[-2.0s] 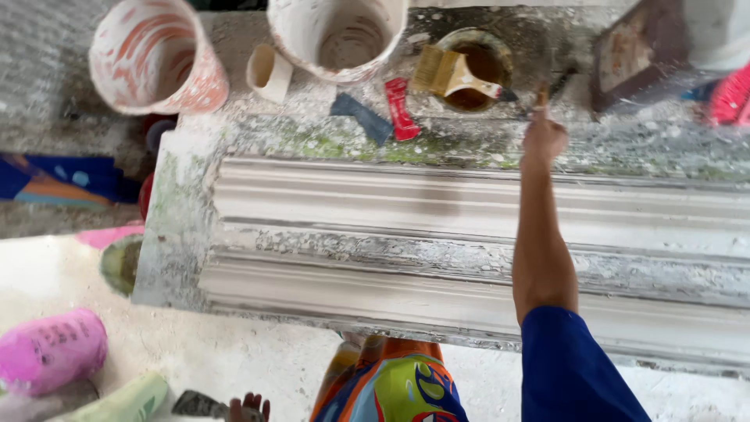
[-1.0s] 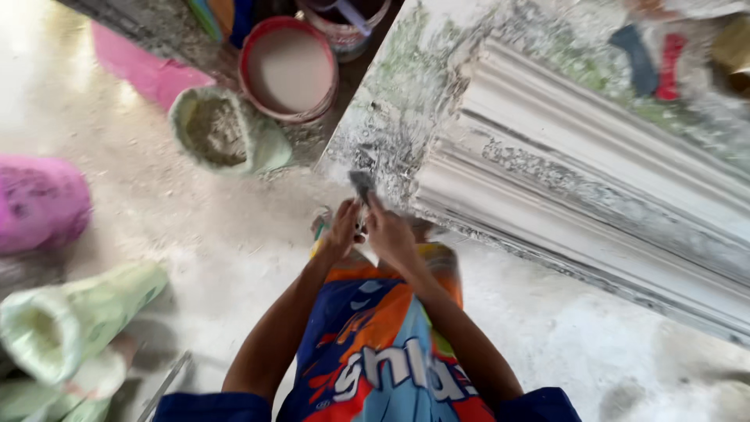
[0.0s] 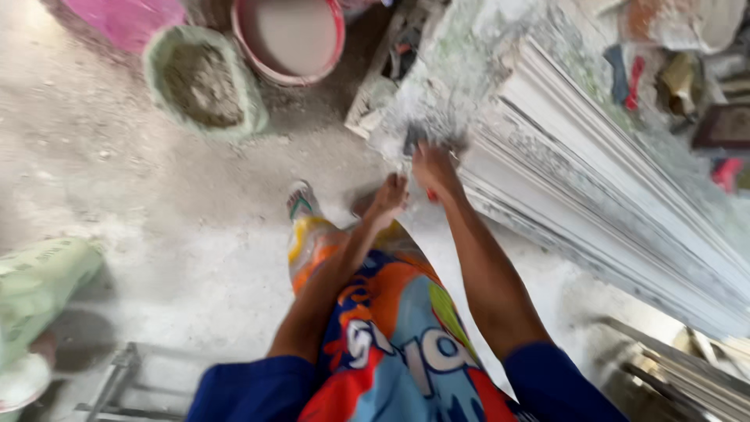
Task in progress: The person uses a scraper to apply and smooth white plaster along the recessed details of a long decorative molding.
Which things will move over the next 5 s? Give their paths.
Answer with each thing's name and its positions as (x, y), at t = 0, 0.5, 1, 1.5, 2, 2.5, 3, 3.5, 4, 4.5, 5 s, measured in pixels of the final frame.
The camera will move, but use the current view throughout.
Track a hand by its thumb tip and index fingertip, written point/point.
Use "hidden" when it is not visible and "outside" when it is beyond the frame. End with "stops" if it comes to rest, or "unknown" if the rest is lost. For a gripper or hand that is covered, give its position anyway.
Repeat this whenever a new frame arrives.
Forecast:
scraper with plaster-coated yellow and black handle: (405, 164) (404, 160) (405, 167) (404, 156) (328, 184) (264, 208) (310, 172) (316, 162) (309, 177) (305, 178) (383, 165)
scraper with red-orange handle: (423, 164) (448, 146) (426, 158) (409, 198) (393, 142) (402, 131) (431, 156) (426, 201) (421, 134) (390, 116) (435, 160)
left hand: (407, 176)/(411, 186) (404, 182)/(400, 175) (410, 189)/(396, 179) (404, 189)/(395, 181) (336, 223)/(326, 212) (280, 234)/(265, 229) (319, 212)/(305, 198) (325, 200)/(310, 187) (324, 217)/(307, 206) (319, 213)/(301, 203) (386, 191)/(374, 176)
right hand: (412, 172)/(414, 170) (442, 146)/(442, 133) (413, 151)/(412, 149) (400, 188)/(403, 182) (387, 132)/(386, 141) (396, 132)/(394, 129) (421, 167)/(425, 141) (419, 198)/(422, 178) (409, 144)/(409, 125) (383, 103)/(386, 108) (433, 158)/(433, 144)

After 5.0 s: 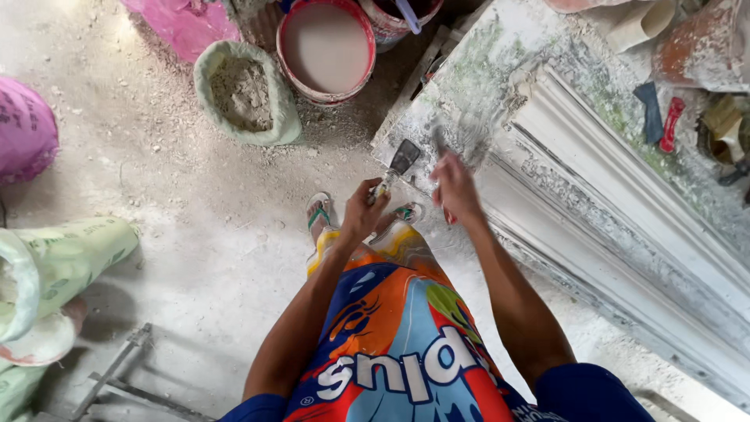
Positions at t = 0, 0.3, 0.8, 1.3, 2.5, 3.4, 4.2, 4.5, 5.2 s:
scraper with plaster-coated yellow and black handle: (393, 171) (391, 170) (396, 171) (405, 177) (398, 160) (396, 175) (388, 164) (388, 171) (357, 178)
scraper with red-orange handle: (444, 171) (436, 174) (421, 173) (433, 180) (403, 184) (440, 175) (403, 171) (412, 183) (480, 250)
left hand: (391, 196)/(383, 181) (384, 189)/(378, 176) (379, 199)/(368, 189) (386, 200)/(381, 212) (378, 173)/(378, 188) (373, 182)/(379, 204) (378, 175)/(389, 185) (381, 177)/(381, 184) (346, 186)/(348, 200)
right hand: (441, 168)/(445, 155) (423, 181)/(423, 175) (401, 191)/(403, 191) (413, 195)/(415, 199) (404, 191)/(408, 193) (427, 182)/(429, 183) (408, 185)/(410, 186) (412, 187)/(413, 190) (460, 270)/(467, 259)

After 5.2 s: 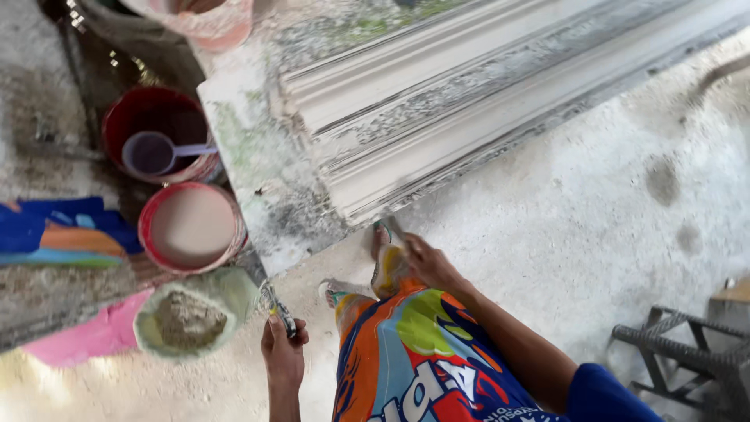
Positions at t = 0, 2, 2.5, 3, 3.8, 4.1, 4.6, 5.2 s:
scraper with plaster-coated yellow and black handle: (275, 307) hidden (411, 120) (482, 162) (404, 202) (447, 181) (411, 204) (427, 201)
scraper with red-orange handle: (401, 237) outside stops
right hand: (407, 265)/(405, 249) outside (509, 11)/(500, 13) (502, 190)/(491, 181) (428, 209)/(420, 210) (468, 192)/(466, 200) (431, 211)/(419, 212) (443, 209)/(446, 215)

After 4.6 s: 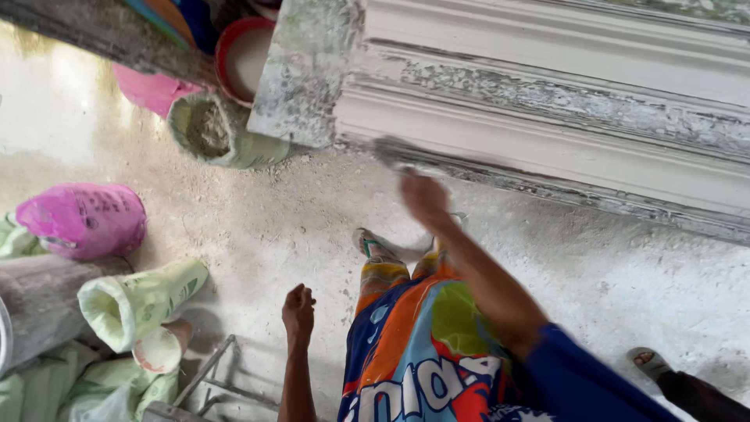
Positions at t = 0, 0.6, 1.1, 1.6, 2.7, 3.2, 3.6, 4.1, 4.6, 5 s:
scraper with plaster-coated yellow and black handle: (397, 163) (418, 175) (408, 170) (393, 167) (550, 286) (545, 277) (454, 182) (564, 204) (677, 233) (691, 239)
left hand: (307, 298)/(304, 293) (311, 307)/(310, 304) (322, 324)/(320, 321) (324, 333)/(322, 330) (409, 169)/(405, 161) (433, 146)/(442, 112) (395, 163)/(429, 105) (385, 166)/(423, 107) (381, 166)/(433, 116) (487, 195)/(546, 145)
right hand: (406, 181)/(402, 177) (424, 192)/(426, 200) (415, 190)/(418, 201) (398, 184)/(405, 173) (539, 292)/(543, 294) (524, 279)/(531, 280) (430, 179)/(444, 183) (539, 197)/(543, 204) (651, 228)/(647, 226) (669, 241)/(662, 237)

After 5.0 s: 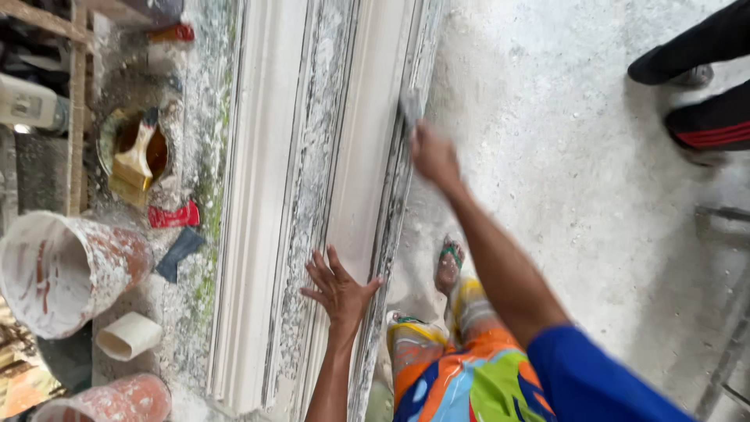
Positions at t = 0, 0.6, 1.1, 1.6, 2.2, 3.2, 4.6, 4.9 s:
scraper with plaster-coated yellow and black handle: (412, 117) (430, 23) outside outside outside outside outside outside
left hand: (384, 292)/(328, 258) (383, 291)/(324, 252) (381, 259)/(329, 232) (388, 104)/(328, 59) outside outside outside outside
right hand: (415, 142)/(414, 138) (433, 50)/(429, 45) outside outside outside outside outside outside

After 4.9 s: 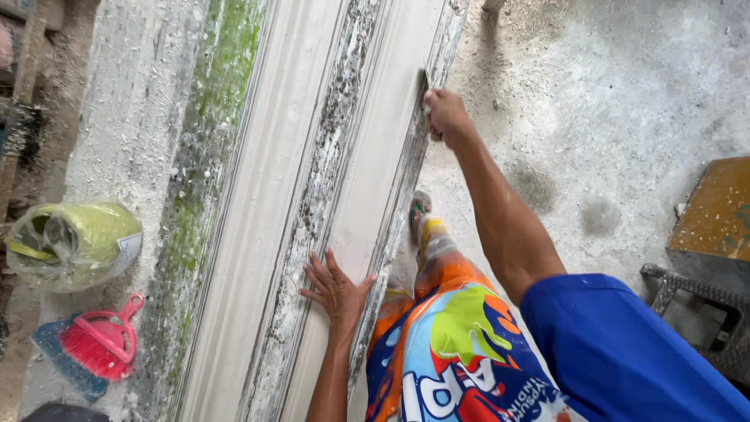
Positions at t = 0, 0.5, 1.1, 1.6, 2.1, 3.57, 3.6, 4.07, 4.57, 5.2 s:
scraper with plaster-coated yellow and black handle: (427, 90) (447, 37) (455, 12) outside outside (446, 128) (442, 135) (468, 75) (509, 3) outside
left hand: (378, 290)/(331, 259) (379, 290)/(329, 260) (381, 285)/(327, 256) (383, 289)/(327, 259) (382, 287)/(329, 264) (382, 286)/(334, 272) (382, 286)/(334, 272) (387, 287)/(331, 276) (388, 286)/(334, 276) (427, 293)/(401, 309)
right hand: (424, 109)/(421, 118) (445, 66)/(444, 71) (460, 27)/(454, 34) (464, 7)/(460, 12) outside (465, 145)/(461, 140) (465, 149)/(460, 145) (487, 94)/(490, 101) outside outside

